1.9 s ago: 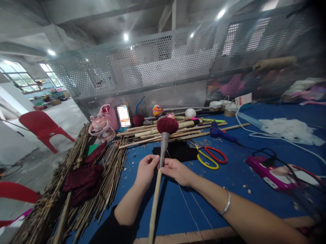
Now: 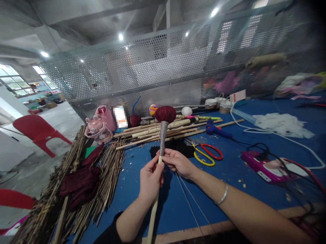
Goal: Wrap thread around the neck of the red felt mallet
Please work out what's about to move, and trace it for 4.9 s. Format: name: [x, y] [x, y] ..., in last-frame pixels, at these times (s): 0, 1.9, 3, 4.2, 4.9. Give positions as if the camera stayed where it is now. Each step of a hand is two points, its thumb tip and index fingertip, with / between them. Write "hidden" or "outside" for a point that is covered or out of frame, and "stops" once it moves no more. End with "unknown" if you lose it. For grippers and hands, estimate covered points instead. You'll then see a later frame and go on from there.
red felt mallet with wooden handle: [160, 159] [157, 168] [154, 176] stops
thin grey thread: [183, 187] hidden [184, 204] [184, 204] [184, 207]
left hand: [163, 162]/[160, 155] [164, 154]/[164, 155] [158, 137]/[159, 144] [159, 137]/[160, 145] [162, 143]/[160, 146]

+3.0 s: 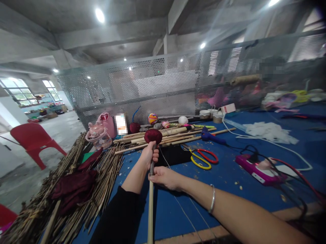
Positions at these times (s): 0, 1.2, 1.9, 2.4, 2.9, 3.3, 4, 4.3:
red felt mallet with wooden handle: [152, 177] [151, 178] [152, 179] [152, 177] [161, 159] [160, 161] [160, 162] [161, 159]
thin grey thread: [181, 203] [181, 203] [182, 206] [182, 205] [183, 190] [184, 192] [184, 192] [183, 189]
left hand: [156, 140]/[157, 147] [157, 139]/[158, 147] [159, 145]/[158, 148] [156, 144]/[156, 150] [165, 159]/[163, 167] [171, 168]/[162, 175] [165, 164]/[158, 169] [164, 158]/[163, 167]
right hand: [149, 179]/[154, 179] [148, 180]/[154, 180] [148, 181]/[154, 181] [149, 178]/[155, 179] [158, 157]/[163, 161] [160, 159]/[158, 160] [158, 158]/[161, 161] [161, 157]/[160, 159]

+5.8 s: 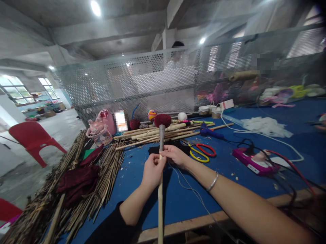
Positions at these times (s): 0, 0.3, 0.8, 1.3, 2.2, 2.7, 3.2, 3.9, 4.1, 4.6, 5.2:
thin grey thread: [184, 184] [184, 184] [184, 181] [183, 179] [184, 177] stops

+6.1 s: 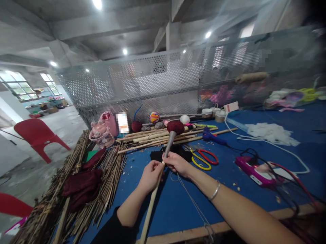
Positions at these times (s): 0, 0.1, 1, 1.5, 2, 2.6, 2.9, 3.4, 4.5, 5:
red felt mallet with wooden handle: [164, 161] [164, 161] [160, 170] [157, 173] [158, 173] [156, 179] [155, 179] [160, 167] [154, 186] [155, 181]
thin grey thread: [182, 183] [182, 183] [183, 191] [189, 195] [189, 195] [190, 202] [190, 201] [186, 192] [185, 208] [181, 201]
left hand: [165, 163]/[163, 167] [164, 163]/[162, 165] [157, 156]/[157, 156] [172, 141]/[169, 143] [171, 129]/[162, 127] [175, 133]/[171, 127] [172, 131]/[168, 128] [168, 162]/[166, 164] [168, 128]/[166, 135] [163, 125]/[169, 133]
right hand: [163, 158]/[164, 159] [162, 159]/[164, 160] [157, 169]/[158, 167] [156, 174]/[158, 172] [157, 173]/[158, 172] [155, 177]/[153, 176] [155, 180]/[153, 178] [159, 165]/[160, 166] [153, 187]/[154, 185] [154, 181]/[154, 180]

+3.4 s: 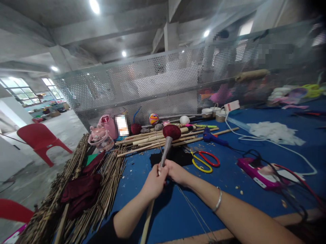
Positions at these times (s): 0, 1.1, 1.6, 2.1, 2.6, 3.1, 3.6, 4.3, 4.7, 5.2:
red felt mallet with wooden handle: [159, 170] [153, 190] [154, 185] [157, 177] [175, 147] [158, 171] [162, 167] [162, 169] stops
thin grey thread: [185, 197] [185, 215] [180, 207] [180, 202] [185, 177] [188, 204] [186, 196] [183, 196] [182, 198] [183, 200]
left hand: [167, 165]/[166, 167] [167, 130]/[165, 137] [161, 127]/[168, 135] [159, 127]/[162, 133] [154, 149]/[154, 153] [157, 157]/[156, 164] [167, 173]/[161, 177] [166, 170]/[162, 177] [163, 170]/[162, 175] [161, 170]/[164, 176]
right hand: [157, 169]/[159, 170] [151, 192]/[152, 190] [152, 186]/[153, 184] [155, 176]/[157, 174] [173, 146]/[181, 150] [156, 170]/[159, 168] [160, 164]/[162, 164] [160, 166]/[162, 165] [158, 168]/[160, 168] [161, 168]/[159, 166]

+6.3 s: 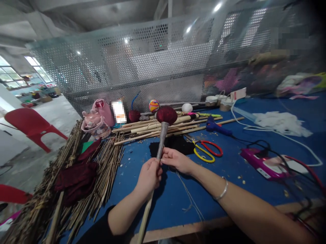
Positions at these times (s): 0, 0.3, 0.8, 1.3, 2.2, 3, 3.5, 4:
red felt mallet with wooden handle: [158, 161] [159, 160] [161, 156] [161, 157] [160, 158] [157, 157] [137, 150] [136, 149]
thin grey thread: [184, 187] [184, 187] [184, 189] [186, 188] [185, 189] [185, 185] [190, 179] [194, 175]
left hand: [160, 158]/[160, 165] [160, 158]/[162, 165] [162, 157]/[162, 164] [164, 160]/[161, 158] [163, 160]/[161, 160] [161, 157]/[159, 156] [141, 147]/[141, 146] [140, 148]/[140, 146]
right hand: [160, 161]/[159, 158] [160, 160]/[158, 157] [162, 154]/[159, 154] [162, 155]/[159, 154] stops

